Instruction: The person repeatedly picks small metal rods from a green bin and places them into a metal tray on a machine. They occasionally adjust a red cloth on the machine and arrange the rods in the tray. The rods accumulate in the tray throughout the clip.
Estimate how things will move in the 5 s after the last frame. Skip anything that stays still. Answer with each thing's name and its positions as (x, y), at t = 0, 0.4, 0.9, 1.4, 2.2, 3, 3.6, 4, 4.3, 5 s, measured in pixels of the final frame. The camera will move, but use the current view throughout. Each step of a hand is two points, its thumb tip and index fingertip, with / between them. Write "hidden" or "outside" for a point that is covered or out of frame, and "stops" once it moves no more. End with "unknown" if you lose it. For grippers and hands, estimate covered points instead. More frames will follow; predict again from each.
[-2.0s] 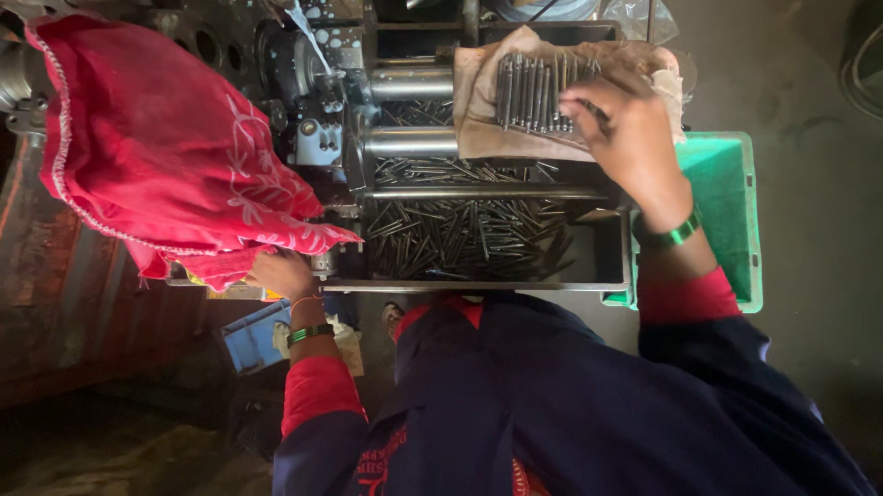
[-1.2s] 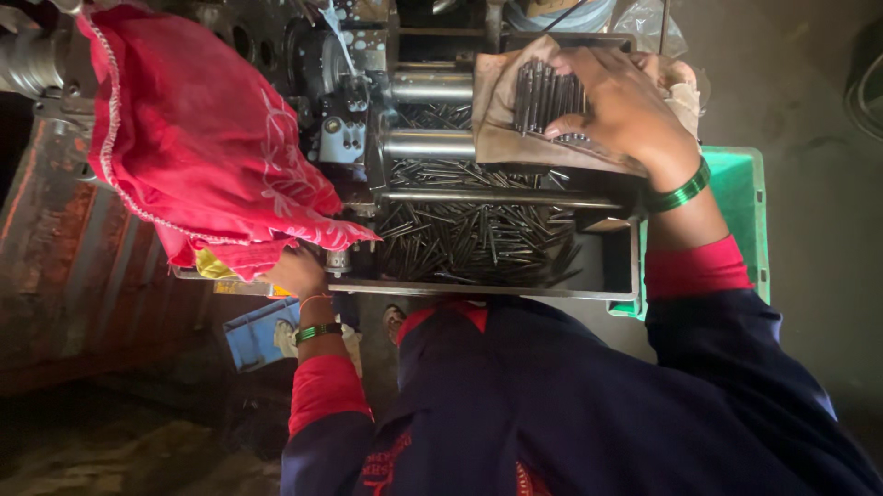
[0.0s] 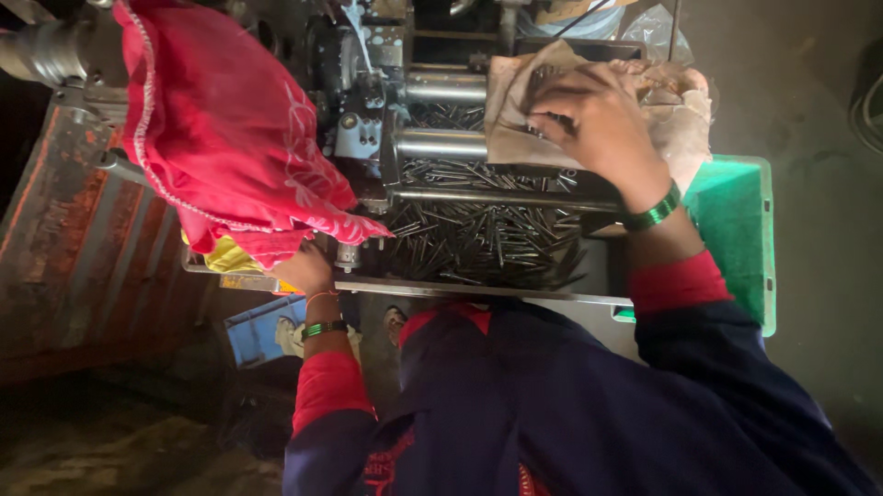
small steel rod: hidden hidden hidden hidden hidden hidden (644, 69) (458, 85) (432, 105) (441, 116)
left hand: (300, 234)/(287, 227) (299, 228)/(277, 222) (298, 232)/(295, 242) (316, 221)/(265, 226) (298, 228)/(284, 232) (298, 228)/(280, 227) (291, 228)/(280, 232) (271, 247)/(265, 236) (265, 257)/(263, 245) (300, 272)/(295, 258)
right hand: (536, 126)/(537, 114) (556, 124)/(555, 110) (680, 135)/(680, 121) (647, 119)/(649, 114) (613, 106)/(640, 84) (622, 110)/(648, 93) (619, 80)/(627, 62) (455, 80)/(453, 79) (429, 86)/(434, 96) (439, 97)/(442, 104)

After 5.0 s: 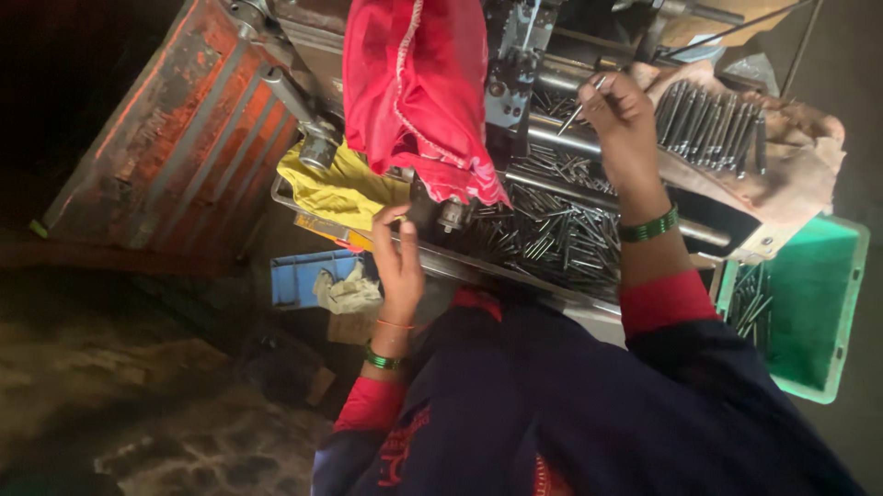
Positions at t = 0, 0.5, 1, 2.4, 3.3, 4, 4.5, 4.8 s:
small steel rod: (579, 109) (596, 111) (607, 105) (534, 41) (562, 41) (538, 41) stops
left hand: (407, 224)/(404, 209) (495, 236)/(497, 223) (482, 235)/(496, 240) (469, 237)/(477, 245) (467, 238)/(477, 243) (464, 238)/(471, 240) (466, 239)/(472, 246) (459, 238)/(467, 239)
right hand: (584, 90)/(584, 97) (601, 92)/(597, 98) (614, 87)/(606, 92) (537, 42)/(541, 50) (606, 38)/(585, 34) (564, 51)/(552, 17) (577, 77)/(551, 39) (574, 81)/(550, 38)

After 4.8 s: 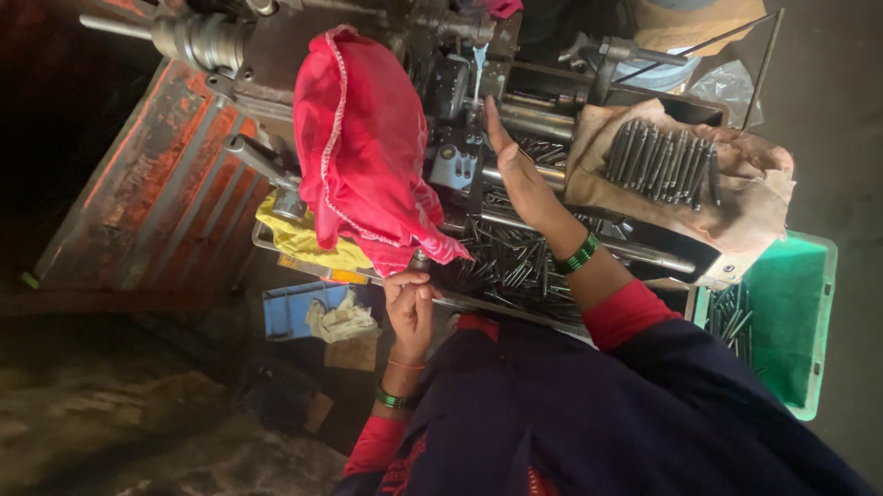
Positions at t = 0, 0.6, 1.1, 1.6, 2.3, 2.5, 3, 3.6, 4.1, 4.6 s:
small steel rod: (476, 103) (473, 100) (465, 102) (453, 105) (453, 103) (452, 102) (452, 99) (455, 103) hidden hidden
left hand: (424, 286)/(433, 286) (419, 287)/(425, 283) (414, 288)/(421, 294) (407, 292)/(413, 293) (405, 288)/(411, 292) (406, 287)/(411, 292) (400, 287)/(404, 282) (402, 286)/(408, 283) (405, 281)/(398, 270) (416, 269)/(400, 262)
right hand: (511, 148)/(493, 102) (502, 146)/(485, 103) (494, 148)/(479, 103) (479, 156)/(468, 110) (481, 150)/(467, 108) (484, 149)/(467, 107) (477, 152)/(463, 107) (479, 151)/(465, 111) (581, 220)/(568, 196) (819, 314)/(816, 305)

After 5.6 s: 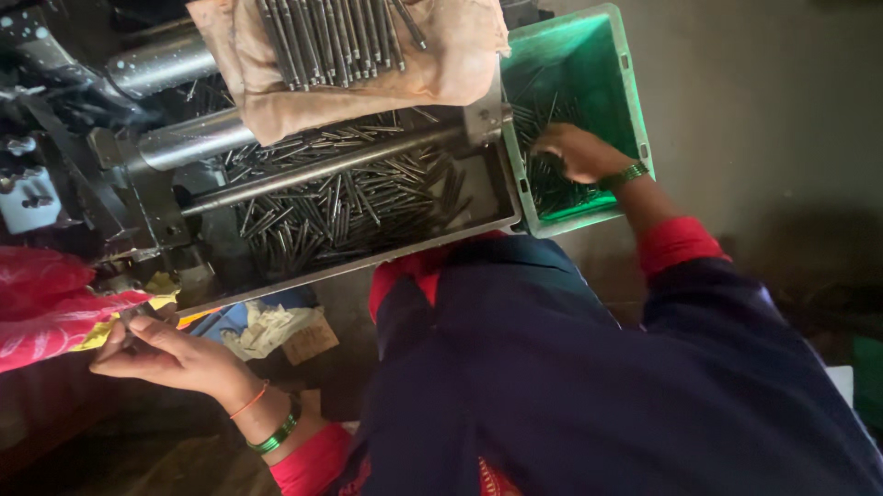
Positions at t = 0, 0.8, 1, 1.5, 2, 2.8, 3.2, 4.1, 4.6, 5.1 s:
handful of steel rods: hidden hidden hidden hidden hidden (552, 118) (581, 120) (558, 137) (542, 14) outside
left hand: (137, 325)/(116, 332) (143, 321)/(137, 327) (148, 317)/(138, 323) (153, 314)/(140, 316) (158, 313)/(140, 317) (147, 316)/(126, 323) (147, 316)/(132, 324) (158, 307)/(137, 312) (148, 310)/(127, 315) (135, 317)/(107, 323)
right hand: (560, 163)/(533, 151) (553, 184)/(528, 168) (546, 178)/(524, 162) (548, 164)/(526, 158) (542, 154)/(535, 150) (549, 95)/(545, 103) (609, 90)/(597, 96) (562, 109)/(559, 109) outside outside

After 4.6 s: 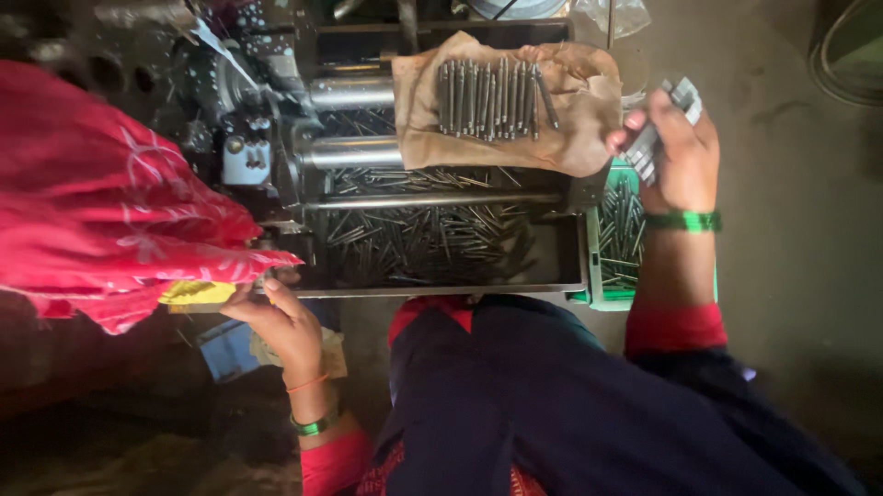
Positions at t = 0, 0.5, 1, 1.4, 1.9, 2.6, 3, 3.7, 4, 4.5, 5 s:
handful of steel rods: (660, 128) (536, 80) (515, 106) (523, 117) (525, 107) stops
small steel rod: hidden hidden hidden hidden hidden hidden (555, 124) (238, 72) (228, 75) (248, 78) (255, 75)
left hand: (271, 279)/(252, 279) (256, 282)/(231, 281) (251, 293)/(224, 280) (248, 301)/(226, 286) (252, 304)/(230, 289) (246, 306)/(228, 290) (244, 305)/(220, 281) (255, 287)/(252, 292) (256, 281)/(267, 291) (264, 282)/(277, 310) (252, 283)/(271, 289)
right hand: (660, 110)/(653, 109) (514, 74)/(563, 62) (478, 91)/(534, 74) (506, 95)/(522, 64) (533, 131)/(531, 108) (540, 96)/(569, 77) (539, 130)/(550, 121) (234, 74)/(256, 82) (224, 83)/(242, 78) (254, 80)/(280, 90) (282, 60)/(276, 57)

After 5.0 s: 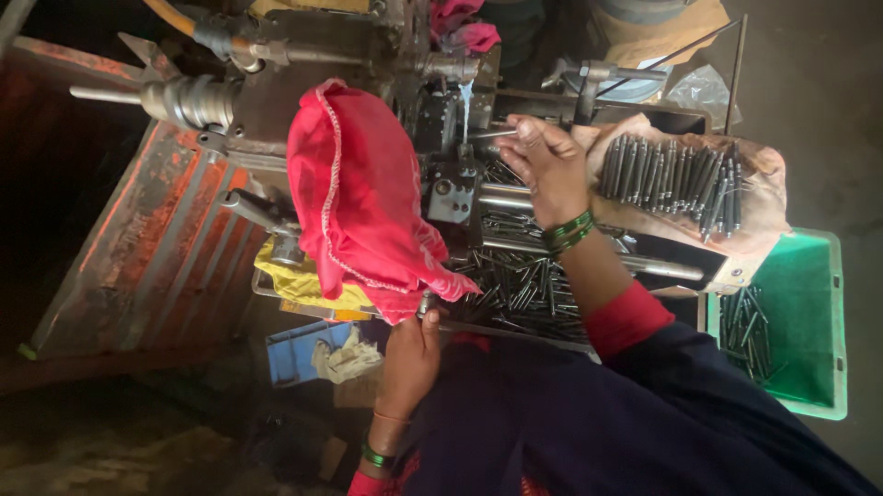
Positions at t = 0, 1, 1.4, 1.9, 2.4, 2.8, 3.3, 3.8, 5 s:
small steel rod: (494, 134) (464, 133) (463, 138) (463, 145) (465, 151) (467, 151) hidden hidden hidden
left hand: (432, 312)/(435, 319) (430, 312)/(430, 311) (428, 313)/(420, 304) (428, 318)/(411, 302) (430, 323)/(412, 304) (434, 320)/(412, 311) (429, 317)/(410, 301) (434, 314)/(424, 304) (463, 311)/(452, 309)
right hand: (526, 127)/(514, 122) (491, 151)/(475, 119) (490, 181)/(476, 134) (495, 184)/(476, 140) (495, 190)/(477, 146) (499, 191)/(478, 147) (504, 205)/(492, 168) (759, 211)/(759, 186) (762, 253)/(802, 192)

